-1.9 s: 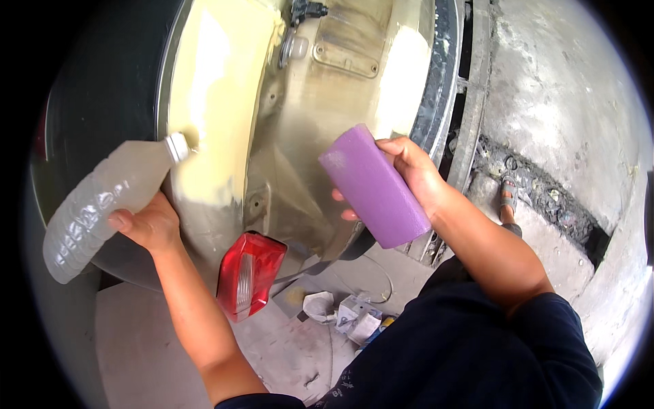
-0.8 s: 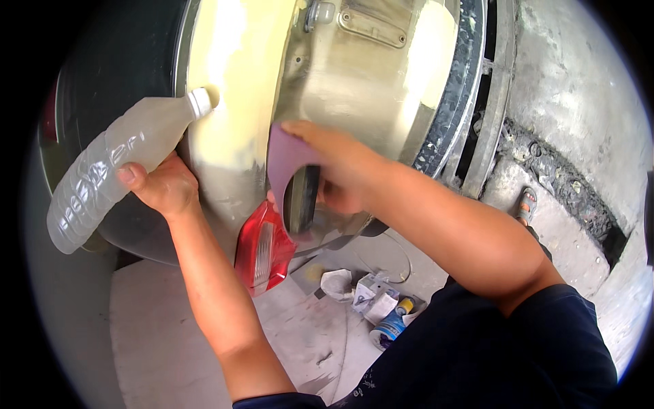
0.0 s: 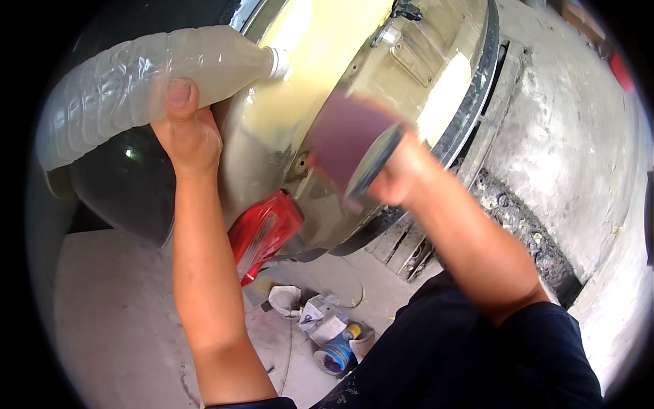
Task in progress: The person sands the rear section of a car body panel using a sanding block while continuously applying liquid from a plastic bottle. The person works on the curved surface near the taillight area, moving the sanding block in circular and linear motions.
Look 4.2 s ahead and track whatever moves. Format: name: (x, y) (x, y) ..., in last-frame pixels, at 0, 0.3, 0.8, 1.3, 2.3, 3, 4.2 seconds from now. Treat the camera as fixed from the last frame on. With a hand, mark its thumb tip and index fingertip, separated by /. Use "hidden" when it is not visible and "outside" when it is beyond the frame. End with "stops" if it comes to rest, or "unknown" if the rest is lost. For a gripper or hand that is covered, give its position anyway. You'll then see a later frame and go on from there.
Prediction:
clear plastic bottle with white cap: (155, 82) (158, 82) (149, 86) (149, 89) (150, 95) (147, 99) (148, 93)
black sanding block with purple sandpaper: (354, 145) (360, 144) (355, 137) (337, 160) (370, 91) (382, 70) (347, 131)
left hand: (175, 83)/(186, 46) (176, 82)/(186, 43) (176, 82)/(188, 43) (175, 89)/(182, 49) (171, 106)/(181, 63) (173, 111)/(178, 67) (174, 95)/(176, 57)
right hand: (342, 108)/(316, 122) (348, 98)/(319, 115) (352, 94)/(327, 105) (347, 102)/(322, 114) (379, 46)/(353, 59) (391, 31)/(364, 39) (371, 65)/(343, 81)

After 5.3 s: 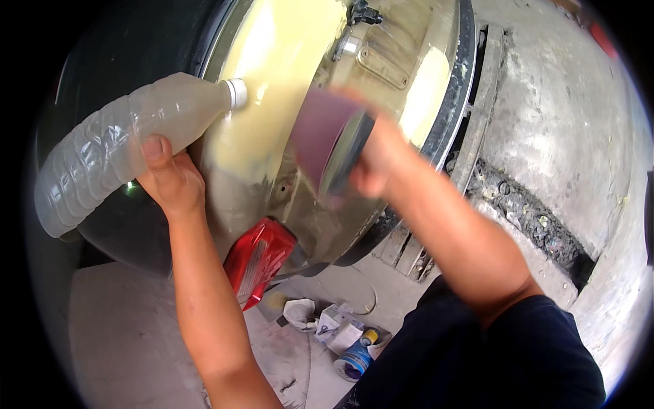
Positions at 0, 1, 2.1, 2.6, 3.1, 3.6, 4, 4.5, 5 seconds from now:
black sanding block with purple sandpaper: (331, 143) (329, 158) (331, 164) (331, 159) (318, 184) (397, 36) (319, 143) (267, 207) (265, 173)
left hand: (149, 141)/(151, 100) (153, 132)/(157, 95) (153, 128)/(164, 95) (152, 127)/(162, 98) (158, 125)/(159, 96) (144, 147)/(146, 106) (124, 156)/(138, 106) (115, 163)/(134, 110) (114, 158)/(129, 109)
right hand: (327, 91)/(303, 106) (326, 105)/(305, 117) (319, 125)/(301, 141) (318, 122)/(300, 132) (319, 129)/(298, 144) (399, 16)/(376, 19) (312, 138)/(313, 100) (250, 245)/(267, 166) (243, 190)/(273, 124)

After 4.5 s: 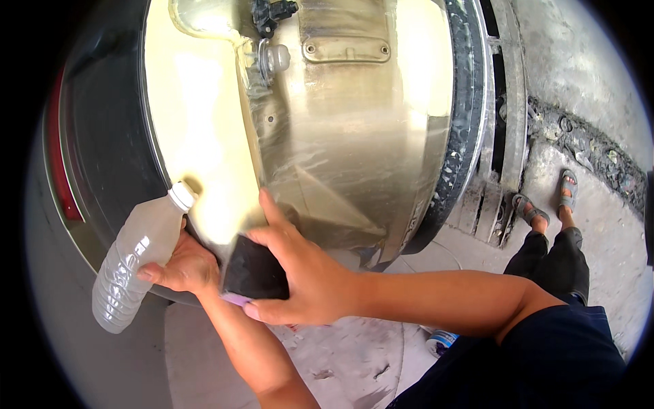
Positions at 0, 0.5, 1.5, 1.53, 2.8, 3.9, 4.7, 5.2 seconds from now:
clear plastic bottle with white cap: (135, 254) (136, 252) (139, 256) (138, 257) (142, 256) (150, 237) (164, 199) (173, 195)
black sanding block with purple sandpaper: (257, 270) (243, 243) (241, 228) (235, 215) (227, 177) (477, 130) (428, 73) (417, 49)
left hand: (138, 273)/(138, 217) (134, 271)/(135, 218) (139, 270)/(140, 219) (139, 270)/(140, 218) (149, 266)/(145, 216) (175, 250)/(145, 188) (152, 243)/(131, 159) (158, 219)/(136, 159)
right hand: (249, 308)/(249, 229) (225, 269)/(238, 188) (225, 256)/(244, 167) (220, 244)/(242, 157) (214, 196)/(251, 126) (472, 101)/(472, 101) (410, 68)/(437, 45) (405, 55)/(430, 33)

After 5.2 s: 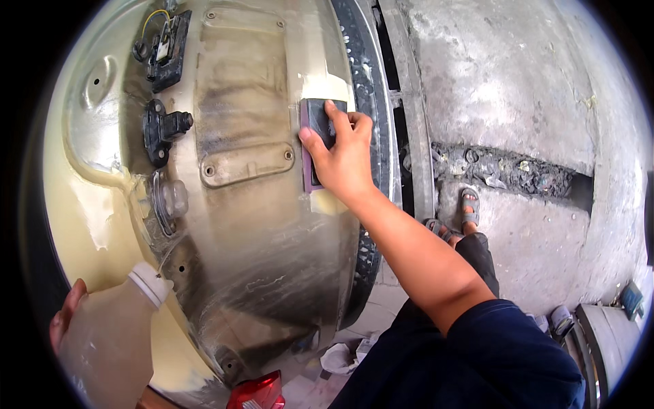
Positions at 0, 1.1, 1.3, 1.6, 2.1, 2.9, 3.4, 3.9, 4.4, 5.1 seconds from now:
clear plastic bottle with white cap: (110, 343) (125, 360) (126, 360) (127, 358) hidden hidden hidden hidden (121, 353) (114, 354)
black sanding block with purple sandpaper: (323, 141) (332, 173) (326, 168) (339, 190) (337, 184) (344, 225) (335, 181) (343, 155) (338, 183) (333, 91)
left hand: (110, 376)/(63, 295) (73, 332)/(82, 322) (94, 321)/(95, 298) (91, 324)/(82, 301) unknown
right hand: (310, 151)/(336, 118) (314, 175)/(339, 142) (309, 176)/(335, 140) (318, 187)/(346, 154) (319, 194)/(346, 156) (320, 216)/(347, 178) (319, 187)/(344, 149) (326, 170)/(352, 139) (319, 182)/(343, 144) (316, 92)/(338, 69)

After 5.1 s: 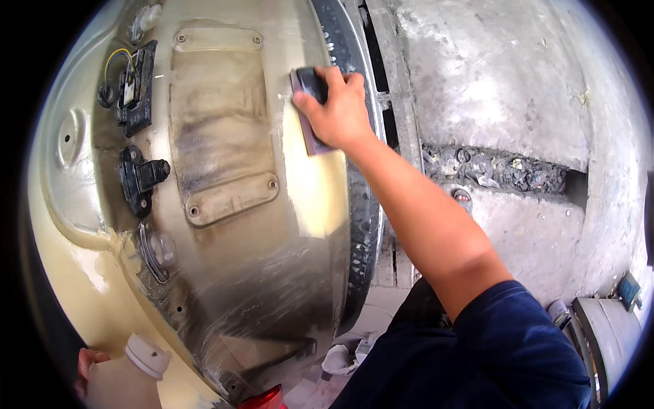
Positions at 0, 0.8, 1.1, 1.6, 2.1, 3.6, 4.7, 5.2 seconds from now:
clear plastic bottle with white cap: (125, 380) (136, 376) (141, 375) (140, 374) (138, 372) (156, 385) (150, 389) (159, 394)
black sanding block with purple sandpaper: (317, 108) (314, 110) (315, 163) (315, 124) (321, 97) (305, 143) (307, 163) (323, 207)
left hand: (86, 355)/(71, 341) (111, 373)/(87, 349) (111, 360)/(88, 346) (107, 356)/(86, 344) (107, 354)/(88, 343) (107, 359)/(92, 350) stops
right hand: (299, 111)/(321, 83) (295, 109)/(320, 78) (297, 152)/(317, 116) (300, 122)/(323, 92) (303, 98)/(327, 69) (290, 154)/(315, 119) (293, 173)/(314, 139) (302, 198)/(321, 165)

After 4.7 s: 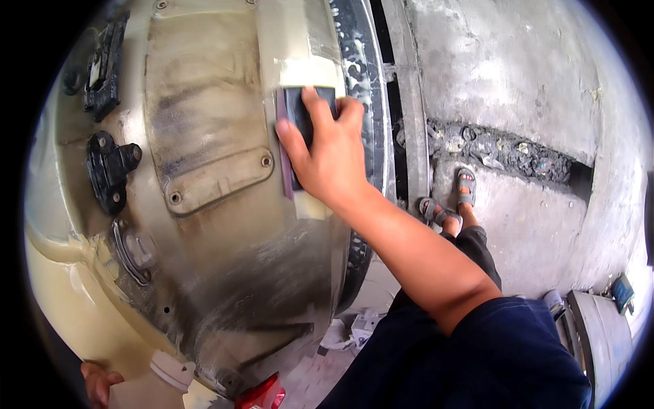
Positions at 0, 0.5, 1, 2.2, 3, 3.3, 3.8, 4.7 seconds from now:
clear plastic bottle with white cap: (148, 387) (157, 390) (145, 385) (144, 383) (142, 383) (145, 385) (138, 377) (155, 380)
black sanding block with purple sandpaper: (307, 136) (324, 185) (308, 154) (322, 201) (302, 96) (312, 124) (301, 78) (328, 137)
right hand: (290, 147)/(315, 109) (300, 175)/(323, 138) (289, 165)/(315, 123) (299, 201)/(325, 161) (287, 112)/(316, 76) (289, 114)/(315, 79) (285, 83)/(311, 54) (302, 114)/(325, 78)

